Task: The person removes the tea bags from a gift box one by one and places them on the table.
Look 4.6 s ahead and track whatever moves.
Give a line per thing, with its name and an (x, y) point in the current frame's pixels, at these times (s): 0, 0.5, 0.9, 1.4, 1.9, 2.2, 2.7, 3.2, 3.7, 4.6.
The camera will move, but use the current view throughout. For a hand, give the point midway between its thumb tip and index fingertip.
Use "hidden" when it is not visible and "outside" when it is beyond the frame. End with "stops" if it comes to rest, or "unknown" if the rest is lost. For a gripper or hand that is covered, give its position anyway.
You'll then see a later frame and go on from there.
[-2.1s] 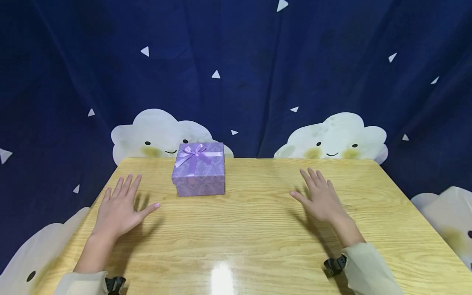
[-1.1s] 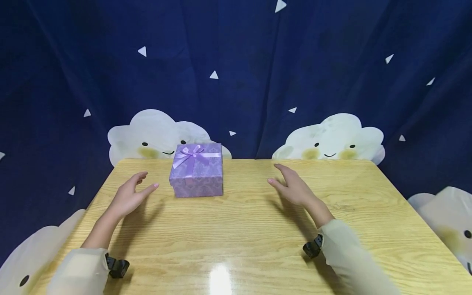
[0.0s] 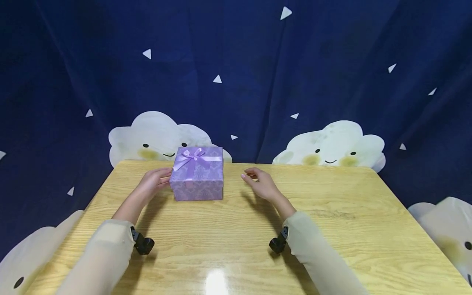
purple gift box base: (198, 191) (198, 191) (198, 191) (199, 190) (204, 196) (208, 200) (216, 211) (224, 222) (229, 229) (235, 237)
purple box lid with ribbon bow: (198, 166) (198, 166) (199, 165) (199, 165) (204, 171) (209, 174) (217, 182) (224, 190) (229, 196) (235, 202)
left hand: (173, 169) (177, 164) (177, 162) (179, 162) (184, 167) (187, 171) (193, 178) (199, 186) (203, 192) (207, 199)
right hand: (245, 173) (231, 168) (225, 164) (223, 165) (229, 170) (235, 174) (244, 183) (253, 191) (258, 196) (264, 203)

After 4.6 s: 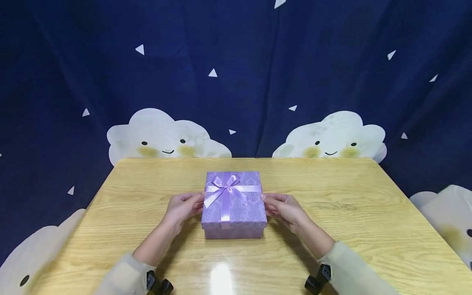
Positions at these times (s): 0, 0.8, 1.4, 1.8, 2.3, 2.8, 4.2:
purple box lid with ribbon bow: (234, 197) (235, 199) (235, 198) (235, 196) (235, 191) (236, 185) (214, 178)
left hand: (206, 195) (207, 196) (207, 194) (207, 193) (206, 188) (206, 183) (184, 173)
right hand: (263, 197) (263, 197) (264, 196) (265, 194) (266, 190) (267, 184) (248, 178)

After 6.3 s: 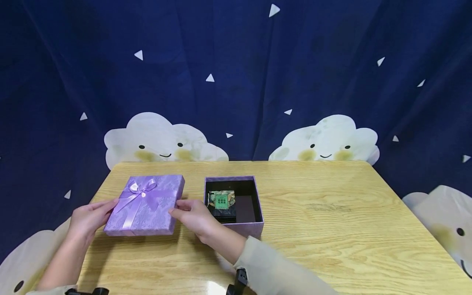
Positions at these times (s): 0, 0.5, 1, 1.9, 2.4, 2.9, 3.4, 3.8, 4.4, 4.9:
purple box lid with ribbon bow: (146, 204) (148, 214) (157, 213) stops
green and black tea bag: (222, 204) (222, 204) (222, 204) (222, 204) (222, 204) (222, 204) (222, 204) (218, 205) (214, 203) (209, 204)
right hand: (174, 207) (172, 217) (178, 218) (172, 204) (211, 188) (231, 184) (232, 190) (231, 188) (229, 186) (219, 189)

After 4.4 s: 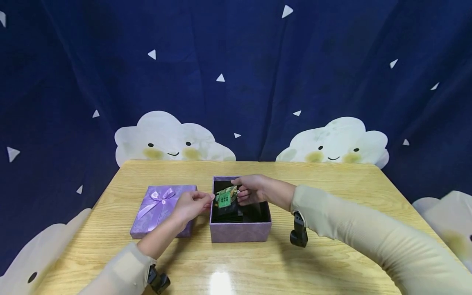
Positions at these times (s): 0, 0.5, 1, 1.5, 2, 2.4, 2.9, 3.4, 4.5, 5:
green and black tea bag: (226, 202) (221, 203) (220, 201) (226, 196) (237, 198) (247, 194) (259, 186) (268, 180) (280, 173) (279, 177)
right hand: (237, 186) (227, 188) (224, 195) (233, 191) (245, 195) (254, 191) (264, 183) (276, 179) (287, 171) (284, 174)

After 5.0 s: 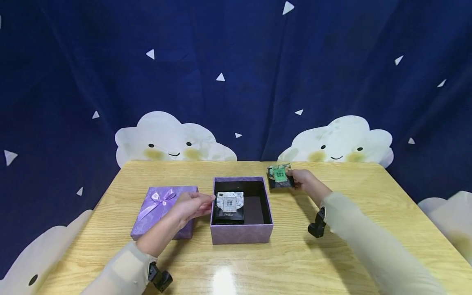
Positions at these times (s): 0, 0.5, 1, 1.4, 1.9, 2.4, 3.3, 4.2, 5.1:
right hand: (286, 174) (283, 176) (283, 182) (285, 183) (287, 182) (287, 177) (272, 174) (242, 182) (237, 195)

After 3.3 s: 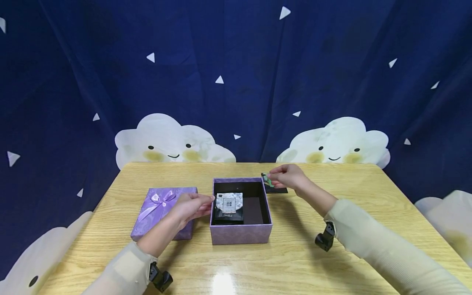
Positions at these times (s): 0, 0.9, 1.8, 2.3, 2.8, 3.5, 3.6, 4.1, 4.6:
white and black tea bag: (229, 206) (229, 206) (228, 207) (224, 205) (221, 203) (227, 201) (230, 201) (244, 187) (256, 185)
right hand: (270, 175) (240, 183) (237, 196) (231, 194) (226, 198) (235, 196) (237, 195) (251, 183) (263, 180)

